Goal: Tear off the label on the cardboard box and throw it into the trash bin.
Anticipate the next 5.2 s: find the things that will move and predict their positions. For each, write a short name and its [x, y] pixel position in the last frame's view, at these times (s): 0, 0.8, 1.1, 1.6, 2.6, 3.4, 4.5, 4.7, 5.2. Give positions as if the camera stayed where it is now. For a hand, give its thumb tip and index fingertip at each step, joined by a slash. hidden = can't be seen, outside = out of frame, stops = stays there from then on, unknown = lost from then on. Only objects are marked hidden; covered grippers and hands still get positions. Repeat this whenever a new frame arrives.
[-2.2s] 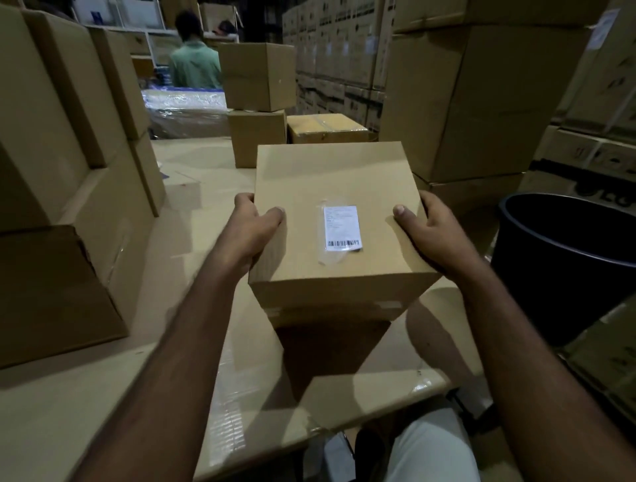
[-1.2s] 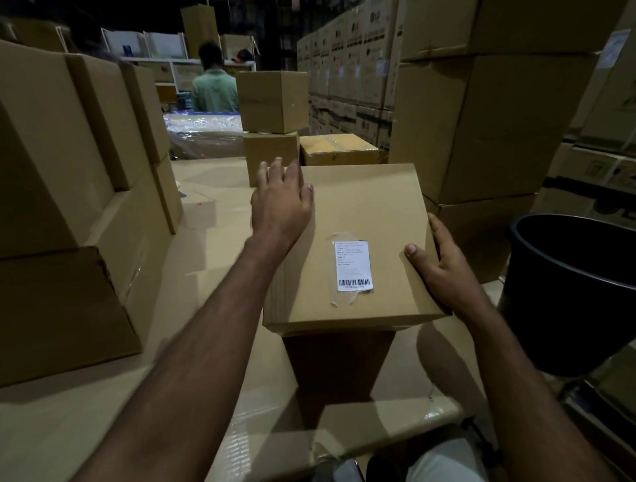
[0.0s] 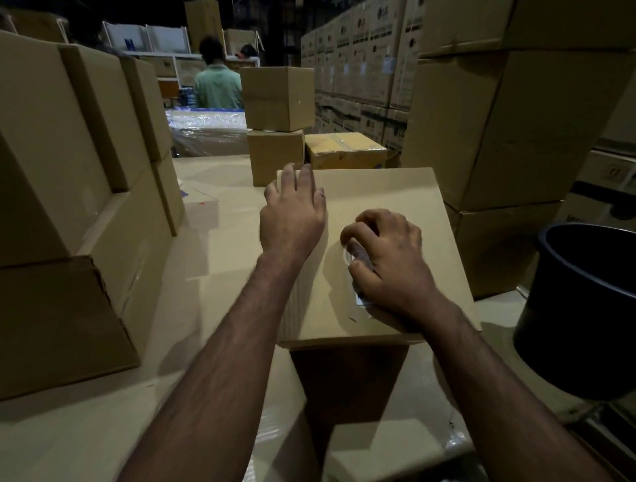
white barcode label: [362, 273] [360, 283] [361, 282] [361, 284] [359, 291] [374, 306] [413, 313] [408, 313] [378, 363]
left hand: [318, 187]/[303, 161] [318, 188]/[303, 163] [317, 187]/[303, 163] [318, 187]/[303, 164] [317, 186]/[302, 162] [317, 187]/[302, 162] [328, 218]/[313, 184] [332, 223]/[310, 189] [340, 225]/[315, 187]
right hand: [351, 260]/[344, 237] [355, 255]/[350, 245] [362, 257]/[356, 253] [374, 261]/[367, 260] [369, 269]/[357, 268] [395, 272]/[379, 278] [391, 253]/[377, 260] [387, 254]/[372, 258] [361, 302]/[344, 278]

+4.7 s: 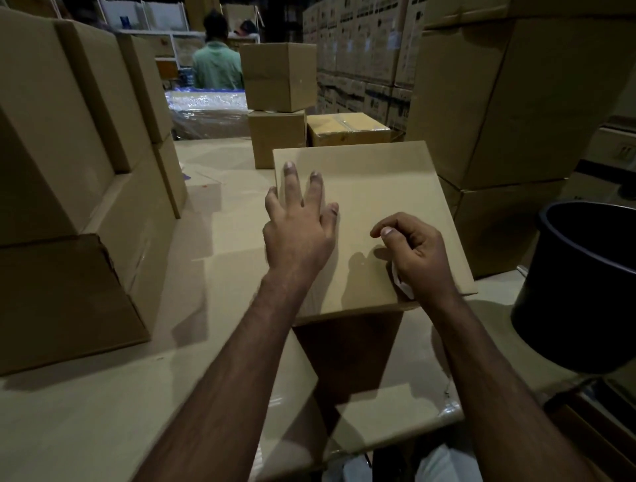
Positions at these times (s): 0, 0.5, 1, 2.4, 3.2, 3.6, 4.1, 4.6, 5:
plain brown cardboard box: [368, 231] [368, 226] [369, 226] [370, 223] [359, 223] [356, 221] [357, 222] [357, 241] [360, 232]
white barcode label: [401, 281] [370, 335] [361, 340] [365, 345] [353, 291] [352, 282] [360, 312] [381, 216] [367, 191]
left hand: [332, 201]/[310, 167] [339, 203]/[315, 165] [340, 205]/[316, 166] [339, 205]/[316, 167] [334, 198]/[314, 165] [334, 195]/[314, 165] [334, 194]/[316, 165] [332, 187]/[316, 171] [326, 187]/[320, 191]
right hand: [385, 230]/[370, 234] [359, 276]/[343, 255] [344, 279]/[335, 255] [337, 277]/[343, 247] [331, 244]/[347, 222] [329, 235]/[346, 219] [332, 257]/[343, 234] [377, 175]/[357, 171] [377, 177]/[379, 176]

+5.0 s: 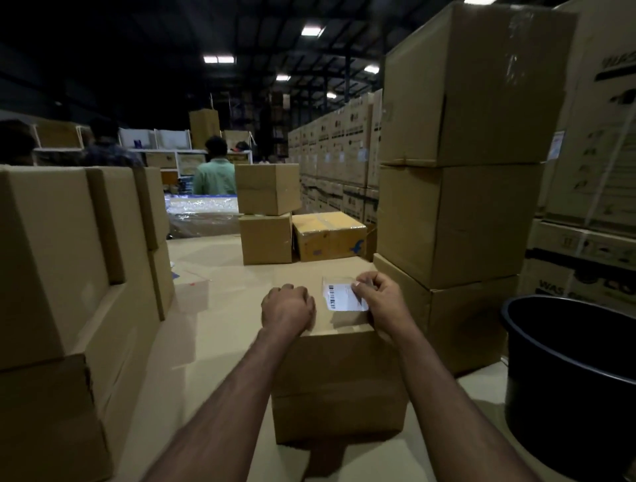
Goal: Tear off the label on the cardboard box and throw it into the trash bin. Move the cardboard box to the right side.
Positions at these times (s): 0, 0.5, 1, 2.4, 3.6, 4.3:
plain brown cardboard box: [340, 350] [340, 350] [340, 350] [332, 352] [355, 329] [357, 328]
white barcode label: [345, 297] [398, 290] [614, 283] hidden hidden hidden
left hand: [308, 293]/[303, 295] [350, 290]/[348, 293] [541, 292]/[538, 290] [295, 320]/[294, 309] [316, 321]/[319, 299] [323, 313]/[314, 283]
right hand: [352, 285]/[354, 284] [409, 290]/[412, 293] outside [350, 331]/[348, 310] [379, 324]/[374, 294] [379, 320]/[380, 286]

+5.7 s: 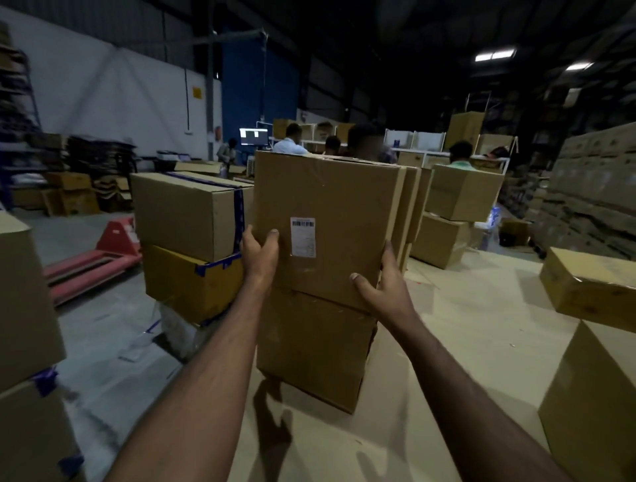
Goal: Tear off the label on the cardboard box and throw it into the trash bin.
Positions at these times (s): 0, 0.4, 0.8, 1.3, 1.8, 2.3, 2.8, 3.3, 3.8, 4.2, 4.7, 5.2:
taped brown cardboard box: [323, 231] [409, 222] [614, 329] outside outside outside outside outside outside outside outside outside
left hand: [274, 228]/[248, 223] [341, 219]/[309, 206] [478, 320]/[420, 281] [427, 481]/[383, 422] outside [420, 389]/[433, 386] [479, 356]/[463, 314] [494, 340]/[473, 314] [534, 365]/[510, 347] outside/[615, 357] [618, 380]/[619, 360] [632, 376]/[608, 356]
right hand: [348, 270]/[387, 234] [438, 284]/[486, 242] outside outside outside outside outside outside outside outside outside outside

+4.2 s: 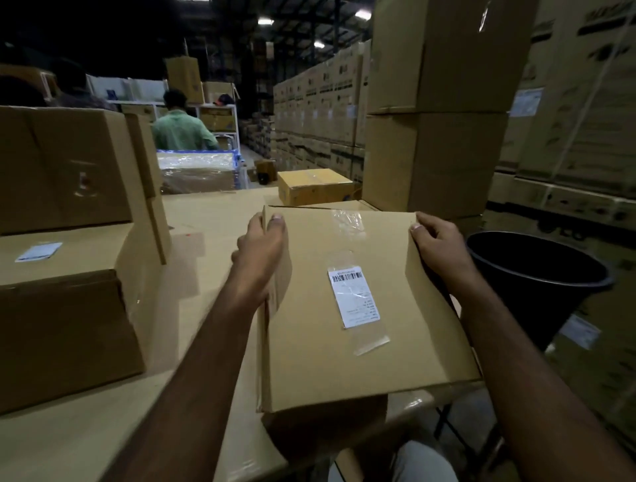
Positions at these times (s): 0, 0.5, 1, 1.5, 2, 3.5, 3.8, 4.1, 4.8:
taped brown cardboard box: [360, 308] [342, 306] [339, 303] stops
white barcode label: [354, 296] [354, 296] [354, 296] [354, 296] [354, 296] [310, 262] [310, 263] [308, 263] [313, 272]
left hand: [275, 212]/[267, 214] [265, 224]/[268, 213] [275, 220]/[269, 216] stops
right hand: [415, 224]/[416, 212] [387, 223]/[395, 207] [377, 220]/[382, 214] [369, 220]/[374, 219] [318, 244]/[313, 231] [321, 246]/[314, 239] [320, 246]/[315, 247] [321, 245]/[317, 246] [329, 266]/[321, 263]

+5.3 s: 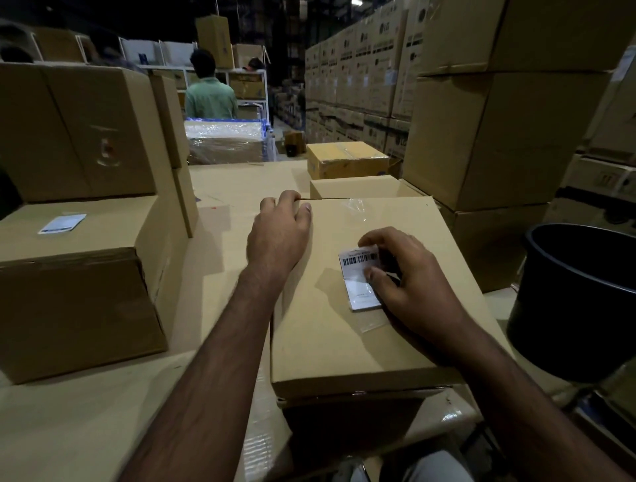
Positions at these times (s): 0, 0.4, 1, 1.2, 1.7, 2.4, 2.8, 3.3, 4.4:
taped brown cardboard box: [376, 300] [375, 301] [376, 297] [376, 298] [375, 298] [375, 300] [377, 302] [374, 303] [366, 309]
white barcode label: [362, 278] [361, 282] [390, 322] [400, 323] [401, 316] [397, 306] [409, 310] [455, 289] [412, 229]
left hand: [303, 201]/[297, 196] [303, 202]/[297, 197] [302, 201]/[296, 196] [302, 201]/[296, 194] [302, 201]/[296, 196] [341, 268]/[329, 235] [341, 271]/[330, 234] [340, 272]/[329, 237] [349, 235]/[340, 239]
right hand: [369, 269]/[359, 244] [367, 276]/[360, 248] [383, 322]/[366, 307] [400, 323]/[373, 317] [404, 311]/[376, 318] [397, 306]/[374, 314] [414, 310]/[391, 326] [458, 299]/[431, 296] [422, 227]/[421, 216]

